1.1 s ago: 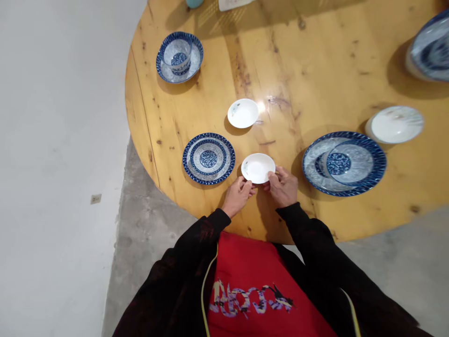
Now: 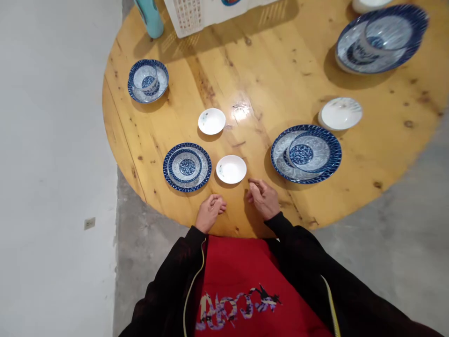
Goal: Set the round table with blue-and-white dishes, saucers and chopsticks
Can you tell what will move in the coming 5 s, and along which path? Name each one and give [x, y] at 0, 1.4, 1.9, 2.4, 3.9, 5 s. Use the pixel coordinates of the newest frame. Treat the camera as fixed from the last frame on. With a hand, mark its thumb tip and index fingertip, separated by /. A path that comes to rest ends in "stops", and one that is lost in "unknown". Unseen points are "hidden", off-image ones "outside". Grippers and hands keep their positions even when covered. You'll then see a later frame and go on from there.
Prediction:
small white saucer: [212, 121] [212, 121] hidden hidden [158, 121] [144, 113]
left hand: [224, 198]/[222, 200] [130, 224]/[139, 222] [115, 184]/[123, 186] [134, 154]/[138, 157] [147, 129]/[155, 125] [125, 135]/[135, 132]
right hand: [249, 183]/[246, 181] [213, 149]/[210, 150] unknown

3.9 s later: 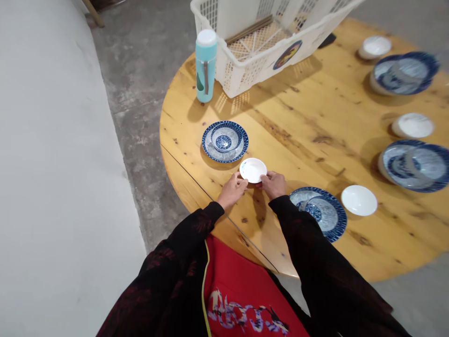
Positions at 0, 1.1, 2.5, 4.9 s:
left hand: [248, 181]/[244, 174] [223, 195]/[222, 188] outside/[380, 324] outside

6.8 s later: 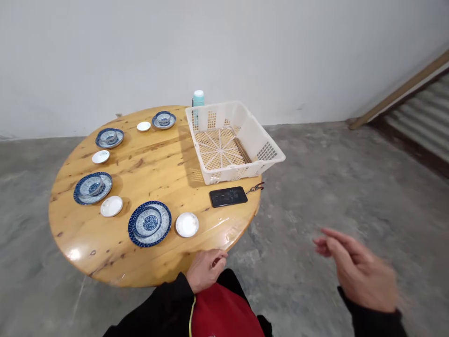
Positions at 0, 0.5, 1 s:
left hand: [224, 260]/[229, 260] [211, 227]/[211, 226] [207, 215]/[207, 215]
right hand: [325, 237]/[320, 233] [253, 145]/[253, 144] [241, 159]/[243, 159]

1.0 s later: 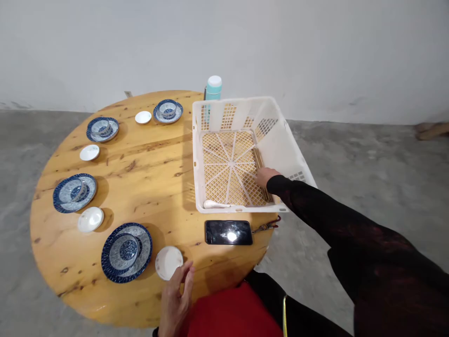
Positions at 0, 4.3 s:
bundle of wooden chopsticks: [262, 172] [168, 227]
left hand: [191, 272]/[193, 264] [185, 231]/[181, 234]

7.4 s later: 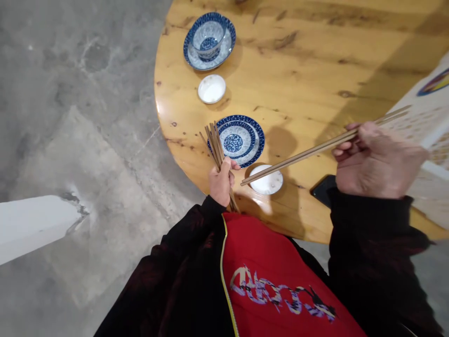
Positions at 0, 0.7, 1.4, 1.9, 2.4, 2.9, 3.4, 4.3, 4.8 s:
bundle of wooden chopsticks: [221, 167] [202, 164] [218, 177] [228, 186] [227, 186] [229, 188] [229, 188] [212, 178] [238, 192]
pair of wooden chopsticks: [323, 147] [272, 161] [278, 160] [270, 172] [269, 172] [270, 173] stops
left hand: [230, 154]/[235, 166] [200, 150]/[208, 158] unknown
right hand: [352, 131]/[355, 132] [309, 143]/[305, 152] [303, 142]/[302, 150] [286, 155]/[288, 161] [285, 156]/[284, 161] [284, 157]/[285, 162] [285, 156]/[285, 162] [299, 201]/[295, 203] [267, 208]/[262, 205]

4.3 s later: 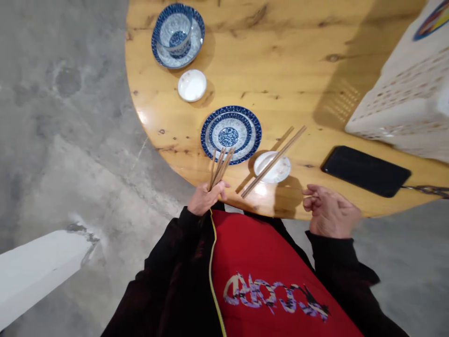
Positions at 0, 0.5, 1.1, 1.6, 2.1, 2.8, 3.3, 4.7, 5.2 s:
bundle of wooden chopsticks: [215, 180] [248, 191] [273, 257] [273, 269] [177, 255] [146, 244] [141, 230] [136, 236] [124, 206]
pair of wooden chopsticks: hidden hidden hidden hidden [269, 264] [196, 241] [201, 211] [153, 223] [149, 177]
left hand: [225, 182]/[229, 189] [270, 197]/[272, 202] [301, 275]/[295, 262] [298, 285]/[293, 269] [187, 252]/[197, 244] [146, 243]/[163, 233] [143, 226]/[156, 223] [140, 237]/[153, 228] [127, 200]/[140, 200]
right hand: [315, 184]/[310, 187] [284, 201]/[276, 198] [307, 272]/[295, 257] [301, 289]/[294, 277] [297, 263]/[295, 256] [210, 244]/[209, 241] [200, 211]/[204, 209] [143, 228]/[152, 218] [150, 165]/[159, 163]

